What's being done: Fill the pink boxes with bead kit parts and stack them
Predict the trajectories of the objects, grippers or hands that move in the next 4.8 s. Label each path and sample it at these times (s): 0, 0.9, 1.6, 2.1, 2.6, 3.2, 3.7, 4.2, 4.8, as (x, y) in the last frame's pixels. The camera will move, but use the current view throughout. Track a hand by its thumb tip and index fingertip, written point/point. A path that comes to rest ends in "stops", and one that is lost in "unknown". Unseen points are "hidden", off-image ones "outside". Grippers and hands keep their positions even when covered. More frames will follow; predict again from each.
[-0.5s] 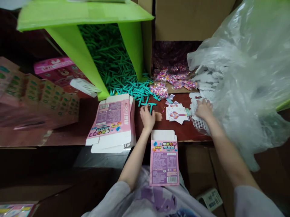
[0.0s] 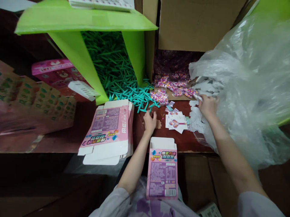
pink bead kit box: (163, 171) (163, 171) (163, 171) (165, 173) (165, 177) (165, 177) (166, 179) (164, 179) (167, 184)
teal plastic tool: (151, 112) (169, 108) (152, 103) hidden hidden hidden hidden hidden hidden
white wand-shaped pegboard: (198, 98) (186, 102) (197, 104) (189, 133) (171, 129) (154, 140) (156, 140) (164, 151) hidden
bag of colorful beads: (187, 92) (180, 90) (185, 91) (183, 114) (181, 113) (174, 138) (168, 146) hidden hidden
small clear packet: (169, 108) (168, 107) (163, 109) hidden hidden hidden hidden hidden hidden
left hand: (154, 112)/(153, 112) (165, 109)/(167, 108) (161, 111)/(161, 113) (170, 148)/(164, 152) (170, 131)/(162, 116) (154, 144)/(150, 136) (155, 145)/(153, 136) (162, 147)/(162, 147) (153, 159)/(160, 153)
right hand: (201, 100)/(201, 96) (185, 93)/(190, 88) (190, 90)/(190, 94) (187, 118)/(186, 121) (179, 120)/(175, 122) (177, 143)/(179, 142) (173, 141)/(179, 131) (182, 154)/(183, 146) (179, 165)/(180, 146)

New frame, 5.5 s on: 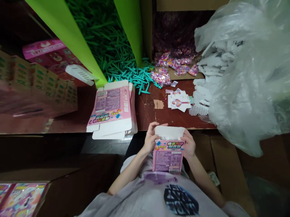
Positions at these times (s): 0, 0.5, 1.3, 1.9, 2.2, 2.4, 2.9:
pink bead kit box: (169, 154) (168, 153) (166, 166) outside hidden hidden hidden
left hand: (161, 136)/(160, 128) (164, 133)/(165, 131) (164, 151)/(163, 149) (95, 206)/(88, 193) (20, 211)/(11, 204) (54, 157)/(57, 150) (47, 135)/(33, 137)
right hand: (181, 137)/(178, 130) (177, 135)/(177, 135) (175, 151)/(174, 146) (143, 165)/(131, 144) unknown

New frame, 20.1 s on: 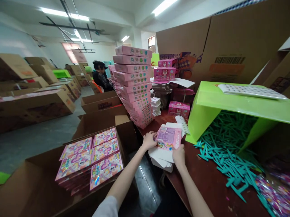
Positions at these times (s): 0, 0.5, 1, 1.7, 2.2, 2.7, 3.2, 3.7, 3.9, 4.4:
pink bead kit box: (169, 139) (192, 177) outside outside outside outside outside outside stops
left hand: (159, 141)/(158, 132) (181, 161)/(184, 161) (182, 190)/(183, 184) (202, 209)/(201, 207) (186, 210)/(182, 214) (183, 201)/(184, 194) outside/(223, 213) outside outside outside
right hand: (175, 146)/(179, 145) (197, 191)/(197, 186) outside/(207, 213) outside outside outside unknown

